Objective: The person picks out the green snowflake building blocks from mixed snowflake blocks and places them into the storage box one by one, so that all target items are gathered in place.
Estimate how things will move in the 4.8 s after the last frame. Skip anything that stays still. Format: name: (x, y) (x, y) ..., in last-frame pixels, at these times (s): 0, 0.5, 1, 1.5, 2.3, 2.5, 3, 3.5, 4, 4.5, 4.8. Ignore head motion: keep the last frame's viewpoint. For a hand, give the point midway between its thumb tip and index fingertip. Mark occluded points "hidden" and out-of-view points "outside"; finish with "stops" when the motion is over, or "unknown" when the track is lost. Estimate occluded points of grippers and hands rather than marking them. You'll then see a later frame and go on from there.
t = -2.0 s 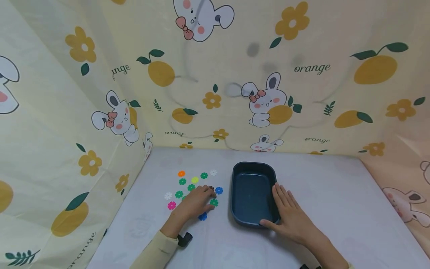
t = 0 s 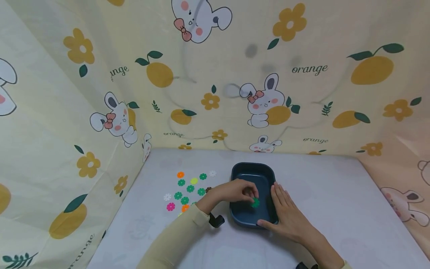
green snowflake block: (255, 203) (259, 209) stops
green snowflake block: (195, 206) (195, 206) (195, 206) (195, 206) (195, 206) (195, 206) (195, 206) (205, 197) (227, 188) (249, 193) (255, 197)
left hand: (259, 200) (264, 205) (264, 204) (249, 190) (204, 202) (201, 205) (200, 205) (209, 195) (230, 186) (252, 191) (258, 193)

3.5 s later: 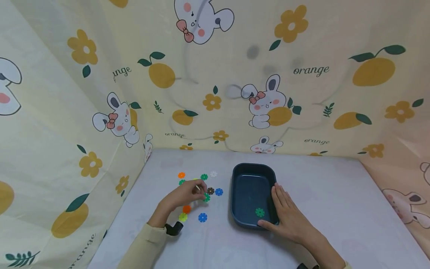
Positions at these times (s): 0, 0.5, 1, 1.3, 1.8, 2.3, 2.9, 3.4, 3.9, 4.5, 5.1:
green snowflake block: (206, 197) (228, 189) (250, 194) (257, 198) (261, 200) stops
green snowflake block: (202, 192) (202, 192) (202, 192) (202, 192) (202, 192) (202, 192) (202, 192) (202, 192) (202, 192) (203, 192) (223, 179)
left hand: (210, 196) (231, 187) (253, 191) (260, 194) (265, 196) (264, 196) (251, 187) (221, 184) (207, 192) (207, 191) (225, 178)

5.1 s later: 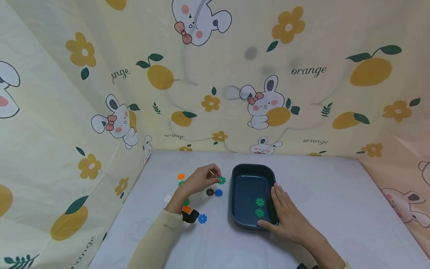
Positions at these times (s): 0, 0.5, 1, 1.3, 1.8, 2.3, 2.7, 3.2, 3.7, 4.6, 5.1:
green snowflake block: (222, 180) (247, 183) (256, 187) (258, 189) (259, 192) stops
green snowflake block: (203, 178) (203, 178) (203, 178) (203, 178) (203, 178) (203, 178) (203, 178) (203, 178) (203, 178) (230, 171) (251, 179)
left hand: (224, 179) (249, 180) (259, 184) (261, 186) (261, 187) (262, 185) (240, 172) (211, 174) (207, 178) (233, 168) (256, 174)

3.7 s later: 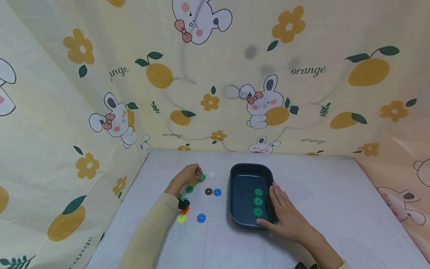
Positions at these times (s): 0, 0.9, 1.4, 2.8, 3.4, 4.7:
green snowflake block: (202, 177) (229, 170) (250, 178) (258, 184) stops
left hand: (206, 177) (232, 167) (255, 174) (262, 179) (249, 168) (193, 189)

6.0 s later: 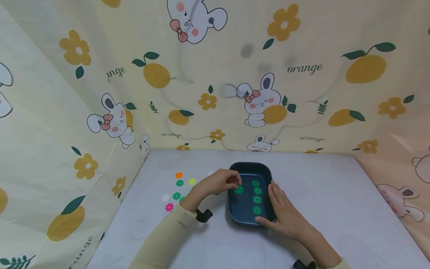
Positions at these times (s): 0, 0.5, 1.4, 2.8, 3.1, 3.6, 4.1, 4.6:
green snowflake block: (239, 190) (248, 200) (245, 208) stops
green snowflake block: (182, 200) (182, 200) (182, 200) (183, 200) (185, 199) (207, 190) (232, 187) (245, 192)
left hand: (243, 187) (253, 196) (250, 196) (188, 200) (191, 198) (210, 188) (236, 184) (250, 188)

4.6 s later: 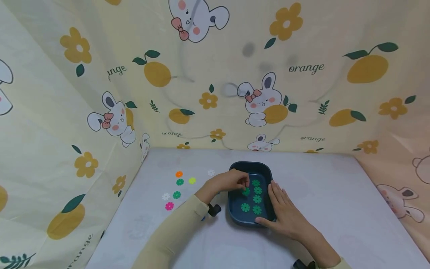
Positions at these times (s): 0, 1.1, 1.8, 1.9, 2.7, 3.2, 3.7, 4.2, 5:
green snowflake block: (177, 195) (177, 195) (177, 195) (177, 195) (176, 194) (182, 192) (206, 182) (229, 179) (247, 186)
left hand: (250, 188) (251, 192) (222, 178) (214, 180) (180, 195) (186, 190) (210, 181) (234, 177) (252, 183)

